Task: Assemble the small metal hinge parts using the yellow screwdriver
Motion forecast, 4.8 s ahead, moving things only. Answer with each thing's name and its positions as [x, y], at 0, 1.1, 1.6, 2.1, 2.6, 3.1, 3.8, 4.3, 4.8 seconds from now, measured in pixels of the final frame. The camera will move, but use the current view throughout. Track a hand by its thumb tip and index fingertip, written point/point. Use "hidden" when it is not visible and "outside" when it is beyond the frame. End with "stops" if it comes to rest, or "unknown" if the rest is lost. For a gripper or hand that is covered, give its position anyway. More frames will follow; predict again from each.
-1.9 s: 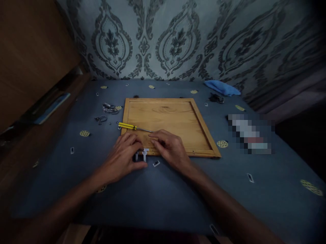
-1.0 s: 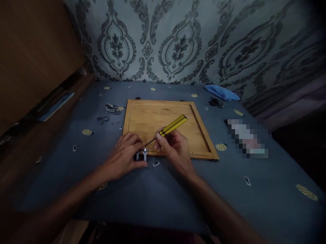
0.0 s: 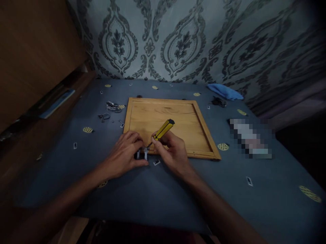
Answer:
yellow and black screwdriver: [161, 133] [161, 130] [159, 131] [163, 130] [170, 129] [167, 131] [161, 127] [161, 129] [167, 128]
right hand: [152, 139]/[152, 140] [151, 132]/[154, 134] [149, 134]/[154, 137] [152, 134]/[155, 138] [161, 130]/[161, 132] [154, 134]/[158, 133] [147, 130]/[158, 133] [149, 131]/[154, 135] [153, 129]/[161, 134]

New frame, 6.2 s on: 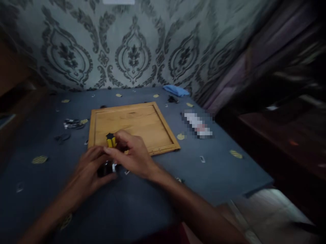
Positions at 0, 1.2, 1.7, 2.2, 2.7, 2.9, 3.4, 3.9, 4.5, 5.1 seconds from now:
yellow and black screwdriver: [111, 142] [112, 143] [118, 138] [116, 141] [112, 142] [112, 142] [115, 141] stops
left hand: [119, 170]/[118, 158] [118, 171]/[119, 159] [121, 172]/[115, 161] [120, 171]/[115, 162] [120, 171]/[116, 160] [121, 171]/[116, 161] [120, 170]/[116, 160] [120, 171]/[116, 160] [105, 162]/[103, 151] [111, 181]/[109, 158]
right hand: [103, 148]/[120, 149] [100, 151]/[115, 152] [108, 139]/[119, 141] [106, 144]/[116, 145] [103, 147]/[111, 148] [102, 148]/[111, 147] [109, 144]/[115, 147] [112, 141]/[120, 146] stops

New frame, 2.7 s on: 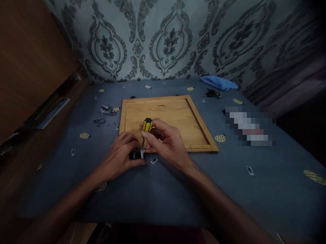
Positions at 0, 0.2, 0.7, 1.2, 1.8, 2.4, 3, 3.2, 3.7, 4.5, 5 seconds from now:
yellow and black screwdriver: [146, 129] [147, 129] [150, 128] [151, 127] [150, 126] [150, 126] [151, 126] [151, 126] [151, 126] [149, 126] [157, 120]
left hand: [146, 160]/[142, 149] [146, 160]/[142, 150] [146, 159]/[143, 149] [146, 160]/[143, 149] [135, 148]/[132, 138] [137, 167]/[137, 146] [137, 164]/[137, 148] [137, 164]/[136, 147] [138, 166]/[136, 148] [136, 163]/[136, 148] [136, 163]/[135, 149]
right hand: [138, 132]/[144, 135] [138, 133]/[144, 134] [144, 130]/[149, 135] [145, 129]/[153, 135] [145, 128]/[150, 134] [145, 129]/[153, 136] [145, 129]/[156, 137] [146, 129]/[153, 136] [146, 129]/[154, 136] [145, 129]/[148, 134] [149, 120]/[153, 122]

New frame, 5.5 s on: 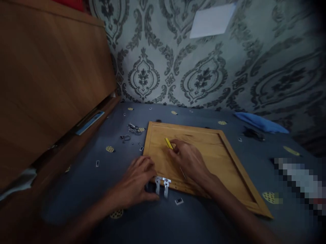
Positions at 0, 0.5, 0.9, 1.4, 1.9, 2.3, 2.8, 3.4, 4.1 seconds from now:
yellow and black screwdriver: [171, 148] [169, 154] stops
tiny metal screw: hidden hidden hidden [157, 150] [169, 169] [166, 173] [158, 177] [157, 178] [157, 180]
left hand: [159, 202]/[158, 181] [160, 201]/[158, 181] [159, 202]/[157, 180] [159, 197]/[157, 181] stops
right hand: [171, 149]/[170, 148] [142, 143]/[141, 146] [142, 142]/[139, 145] [156, 151]/[154, 151] [169, 172]/[167, 170] [167, 174]/[165, 175] [162, 176]/[159, 178] [159, 180]/[159, 183] [159, 180]/[158, 184]

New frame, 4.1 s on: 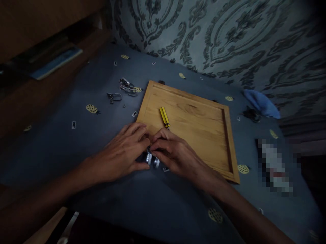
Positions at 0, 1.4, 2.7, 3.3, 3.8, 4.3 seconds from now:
yellow and black screwdriver: [167, 124] [167, 123] [202, 145] [191, 144] [196, 144] [188, 144]
left hand: [148, 165]/[151, 150] [141, 160]/[149, 146] [145, 162]/[148, 149] stops
right hand: [152, 150]/[150, 155] [165, 127]/[162, 120] [189, 145]/[183, 143] [178, 144]/[175, 141] [184, 143]/[180, 142] [174, 144]/[172, 141]

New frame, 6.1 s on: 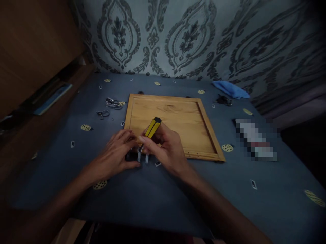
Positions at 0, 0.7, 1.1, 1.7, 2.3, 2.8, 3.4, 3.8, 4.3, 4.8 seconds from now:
yellow and black screwdriver: [150, 131] [153, 131] [163, 130] [160, 132] [152, 133] [146, 125] [150, 127] [140, 129] [144, 130] [154, 124]
right hand: [138, 136]/[144, 138] [144, 135]/[147, 137] [155, 133]/[154, 133] [149, 135]/[155, 139] [143, 136]/[150, 141] [137, 131]/[145, 140] [141, 134]/[146, 131] [128, 137]/[145, 132] [132, 132]/[149, 136] [144, 122]/[158, 132]

